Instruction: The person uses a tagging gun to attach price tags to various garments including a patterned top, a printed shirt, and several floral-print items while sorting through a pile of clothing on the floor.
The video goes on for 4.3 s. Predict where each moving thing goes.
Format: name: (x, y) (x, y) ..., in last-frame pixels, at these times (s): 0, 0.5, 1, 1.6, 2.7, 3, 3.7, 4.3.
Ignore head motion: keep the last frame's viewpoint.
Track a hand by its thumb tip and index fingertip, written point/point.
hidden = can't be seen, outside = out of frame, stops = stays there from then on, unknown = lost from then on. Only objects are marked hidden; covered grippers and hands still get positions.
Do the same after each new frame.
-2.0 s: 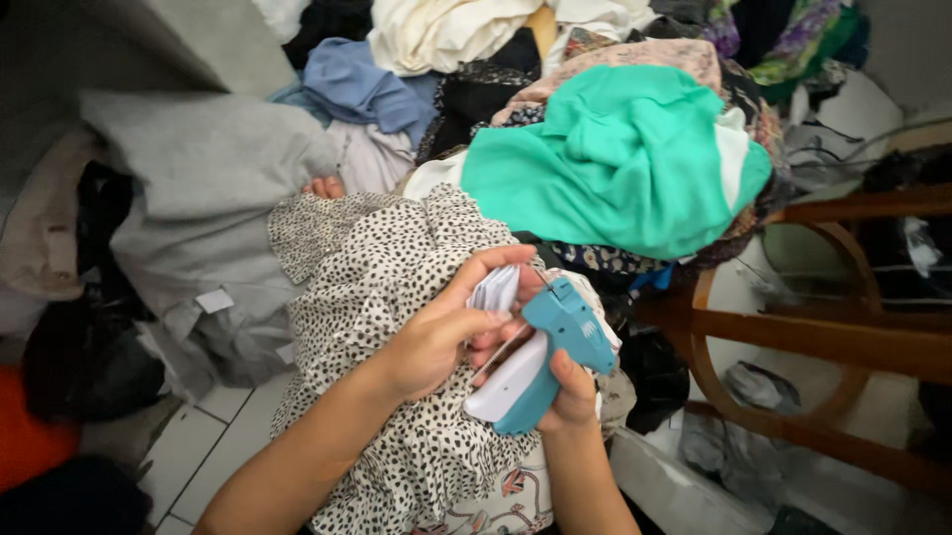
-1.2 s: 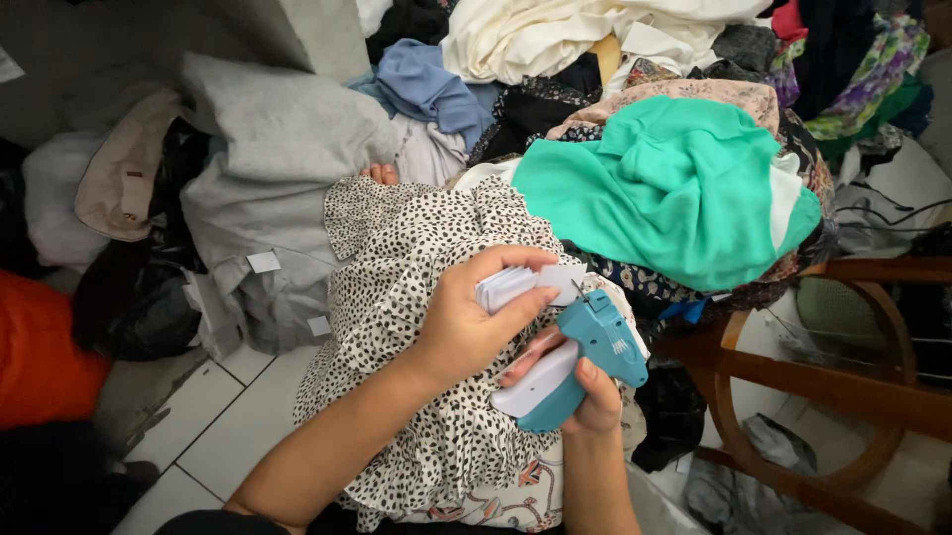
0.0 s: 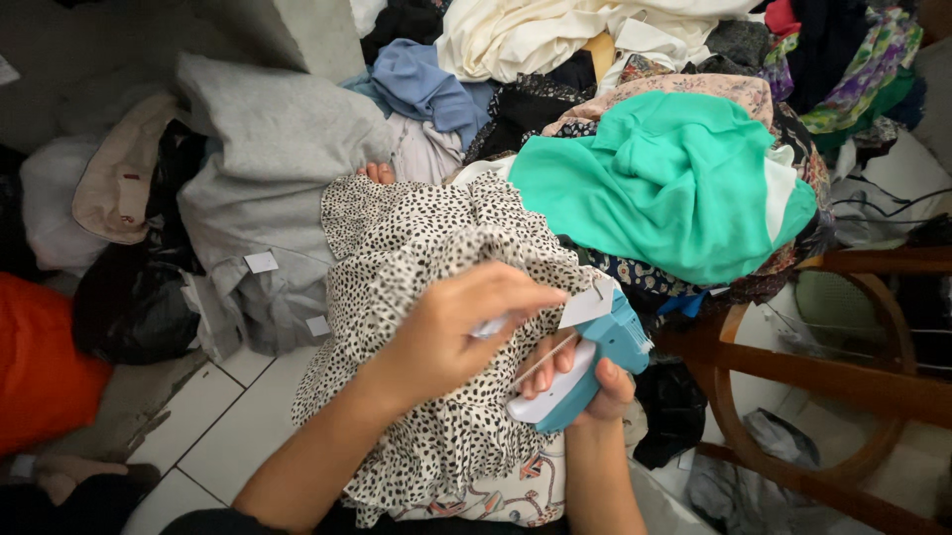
teal tagging gun: (595, 354) (588, 352) (572, 361) (571, 359) (576, 358) (581, 357) (578, 350) (677, 474)
stack of white price tags: (491, 324) (508, 294) (508, 279) (507, 289) (527, 317) (530, 333) (531, 303) (519, 267)
single white price tag: (586, 305) (578, 302) (552, 310) (552, 308) (579, 308) (597, 305) (577, 294) (580, 278)
white top with black spots: (431, 320) (437, 322) (436, 328) (436, 329) (434, 331) (435, 331) (432, 330) (457, 342)
left hand: (530, 305)/(571, 292) (505, 279)/(527, 287) (563, 279)/(545, 271) (556, 279)/(553, 272) (575, 312)/(583, 310) (582, 322)/(593, 316) (559, 290)/(571, 282) (540, 262)/(543, 266)
right hand: (608, 364)/(562, 366) (597, 365)/(557, 368) (567, 376)/(530, 374) (565, 370)/(527, 368) (615, 359)/(535, 375) (658, 351)/(530, 387) (646, 349)/(529, 383) (727, 500)/(594, 482)

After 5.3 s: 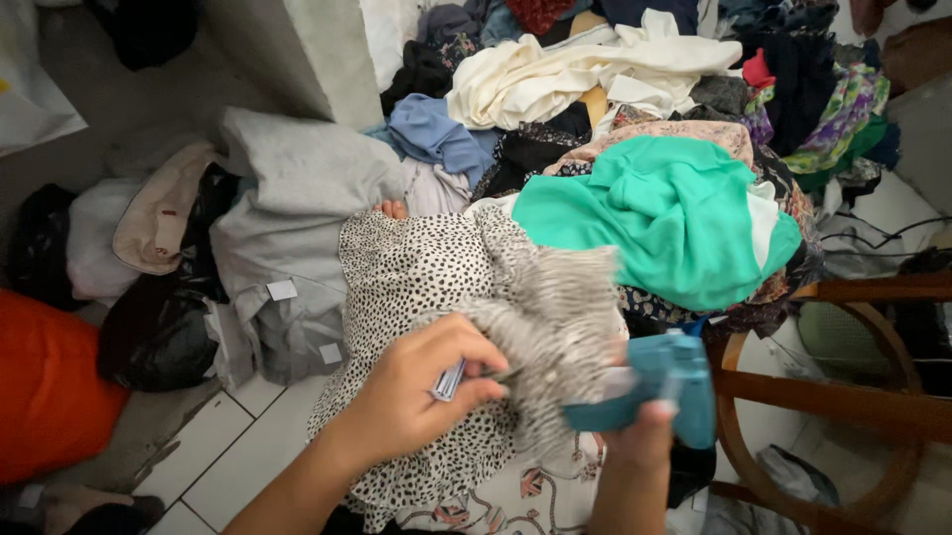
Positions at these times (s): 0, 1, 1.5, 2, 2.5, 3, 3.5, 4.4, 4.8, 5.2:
teal tagging gun: (657, 386) (717, 279) (724, 316) (732, 352) (708, 378) (672, 380) (589, 413) (657, 392) (589, 340) (587, 381)
stack of white price tags: (448, 380) (481, 196) (494, 374) (411, 269) (380, 280) (348, 292) (315, 303) (273, 323) (360, 368) (377, 310)
white top with black spots: (469, 342) (582, 228) (696, 208) (632, 229) stops
cream chain-print shirt: (521, 487) (521, 487) (524, 405) (511, 341) (494, 335) (475, 305) (467, 319) (442, 297) (451, 311) (470, 319)
left hand: (502, 393)/(505, 382) (529, 180)/(553, 140) (521, 394)/(508, 357) (459, 266)/(455, 257) (520, 408)/(536, 386) (428, 278)/(446, 256) (371, 281)/(344, 232) (234, 267)/(274, 211) (378, 370)/(375, 330) (425, 361)/(428, 257)
right hand: (645, 412)/(596, 359) (718, 282)/(691, 212) (927, 245)/(927, 201) (740, 347)/(694, 333) (724, 379)/(672, 362) (693, 396)/(633, 357) (564, 427)/(554, 362) (642, 399)/(619, 376) (507, 361)/(539, 271) (514, 379)/(520, 348)

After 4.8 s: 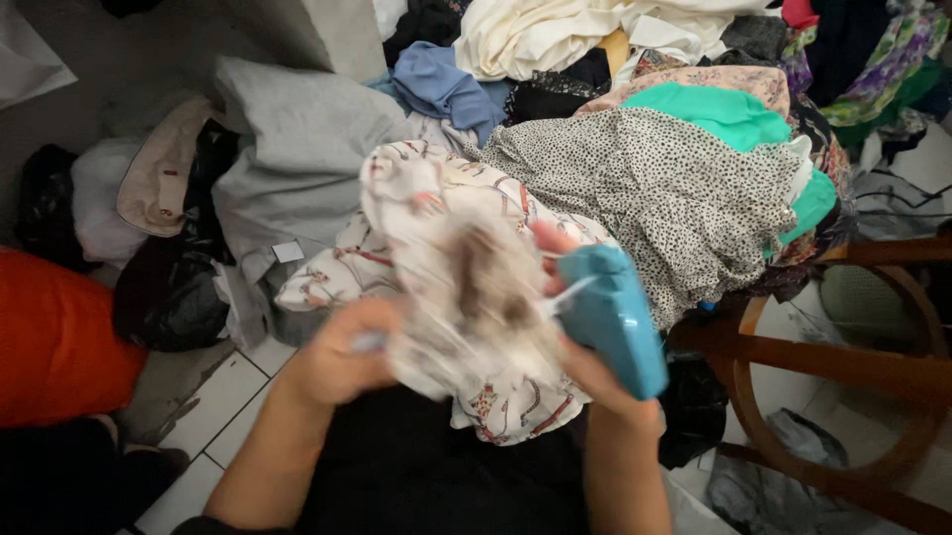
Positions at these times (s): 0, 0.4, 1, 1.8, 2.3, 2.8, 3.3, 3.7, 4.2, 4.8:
teal tagging gun: (610, 315) (604, 354) (582, 358) (579, 404) (652, 385) (601, 302) (552, 317) (556, 320) (555, 309) (557, 306)
stack of white price tags: (367, 342) (382, 284) (419, 327) (472, 389) (488, 241) (492, 252) (475, 233) (467, 239) stops
cream chain-print shirt: (461, 282) (481, 289) (473, 293) (474, 273) (483, 283) stops
left hand: (386, 344)/(382, 303) (434, 340)/(436, 225) (452, 240)/(456, 223) (499, 379)/(544, 339) (499, 251)/(523, 193) (523, 255)/(527, 204) (520, 226)/(511, 199) (524, 235)/(504, 210) (508, 226)/(502, 209) (508, 218)/(497, 213)
right hand: (521, 336)/(556, 241) (528, 351)/(533, 319) (526, 334)/(545, 314) (567, 363)/(557, 356) (588, 363)/(605, 336) (641, 308)/(580, 305) (568, 332)/(512, 332) (569, 328)/(516, 333) (568, 311)/(517, 315) (560, 310)/(515, 316)

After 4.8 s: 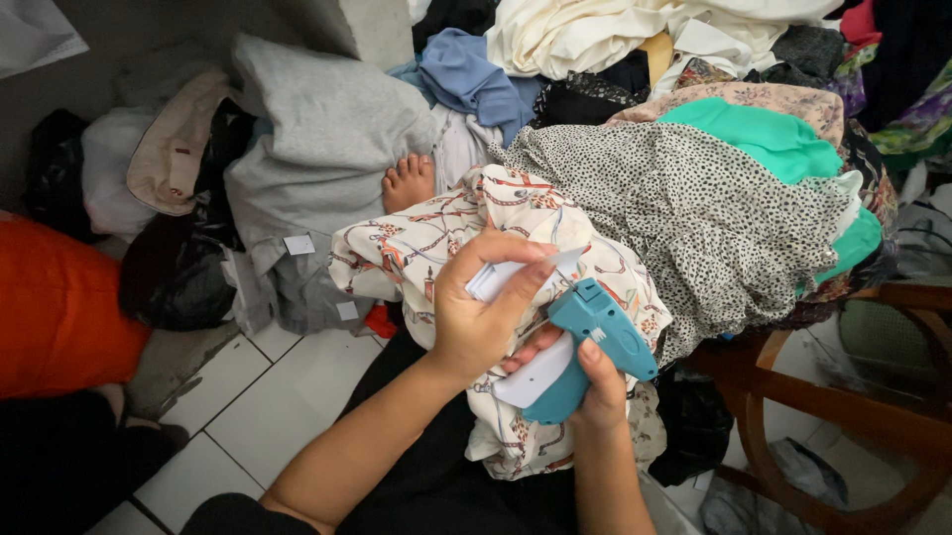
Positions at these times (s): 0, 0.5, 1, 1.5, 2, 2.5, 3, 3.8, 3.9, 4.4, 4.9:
teal tagging gun: (583, 345) (583, 346) (595, 362) (626, 389) (593, 412) (589, 410) (577, 412) (581, 407) (582, 406) (585, 408) (601, 445)
stack of white price tags: (494, 278) (495, 300) (514, 318) (534, 297) (536, 303) (538, 310) (520, 309) hidden hidden hidden (520, 338)
single white price tag: (559, 266) (570, 267) (623, 314) (673, 334) (613, 358) (607, 357) (580, 355) (600, 357) (609, 351) (612, 348) (571, 369)
left hand: (547, 262)/(536, 257) (553, 276)/(548, 282) (574, 324)/(586, 306) (541, 338)/(558, 309) (537, 315)/(541, 297) (530, 339)/(542, 304) (546, 335)/(540, 326) (569, 378)/(568, 362) (569, 374)/(581, 354) (559, 361)/(587, 354) (544, 327)/(553, 322)
right hand: (587, 351)/(537, 349) (577, 352)/(530, 347) (606, 361)/(556, 339) (677, 389)/(618, 392) (607, 411)/(553, 410) (603, 413)/(559, 411) (572, 409)/(536, 398) (585, 409)/(542, 398) (613, 400)/(550, 398) (649, 392)/(560, 422) (658, 451)/(553, 462)

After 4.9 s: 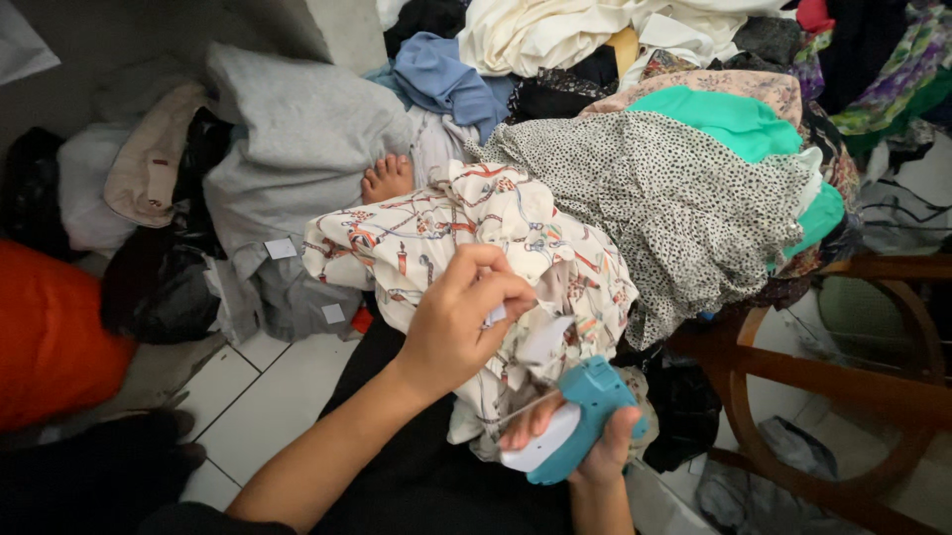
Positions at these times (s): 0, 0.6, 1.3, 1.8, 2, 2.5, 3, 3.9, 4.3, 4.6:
teal tagging gun: (580, 416) (632, 431) (660, 404) (583, 385) (658, 319) outside (695, 316) (761, 470) (713, 388) (784, 461)
stack of white price tags: (494, 314) (501, 309) (426, 269) (459, 346) (470, 347) (454, 396) (419, 364) (343, 292) (341, 288) (362, 303)
single white price tag: (544, 340) (571, 320) hidden hidden hidden hidden hidden hidden hidden hidden
cream chain-print shirt: (488, 279) (483, 290) (499, 288) (452, 280) hidden (645, 220) (635, 251) (615, 244) stops
pale leaf-print garment: hidden hidden hidden hidden hidden hidden (484, 418) (450, 349) (465, 312) (469, 320)
left hand: (517, 301)/(525, 296) (527, 298)/(529, 290) (466, 262)/(461, 259) (512, 377)/(518, 364) (532, 371)/(547, 336) (496, 412)/(492, 368) (497, 414)/(490, 359) (389, 327)/(380, 291) (386, 297)/(386, 271) (402, 316)/(410, 269)
right hand: (635, 417)/(535, 437) (685, 482)/(566, 440) (695, 434)/(602, 378) (717, 440)/(629, 316) (765, 375)/(721, 182) outside (701, 303)/(650, 300) (708, 455)/(731, 441) (677, 389)/(719, 430) (728, 448)/(730, 432)

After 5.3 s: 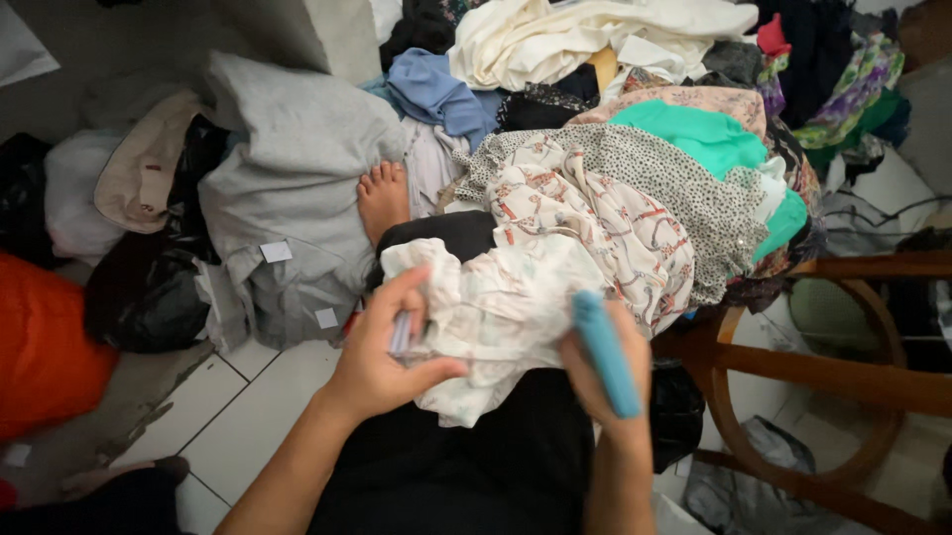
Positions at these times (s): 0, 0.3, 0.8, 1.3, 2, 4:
teal tagging gun: (605, 354) (759, 342) (785, 362) (713, 365) (609, 352) (892, 423)
stack of white price tags: (402, 333) (378, 322) (340, 303) (303, 285) (387, 264) (272, 319)
pale leaf-print garment: (491, 315) (541, 339) (581, 274) (489, 257) (523, 250) (543, 274)
left hand: (462, 364)/(425, 271) (485, 382)/(474, 373) (561, 208)/(545, 169) (352, 278)/(342, 249) (422, 258)/(435, 239) (274, 266)/(311, 211)
right hand: (565, 341)/(576, 309) (696, 352)/(710, 320) (706, 342)/(727, 310) (655, 349)/(666, 329) (570, 342)/(603, 324) (861, 339)/(878, 345)

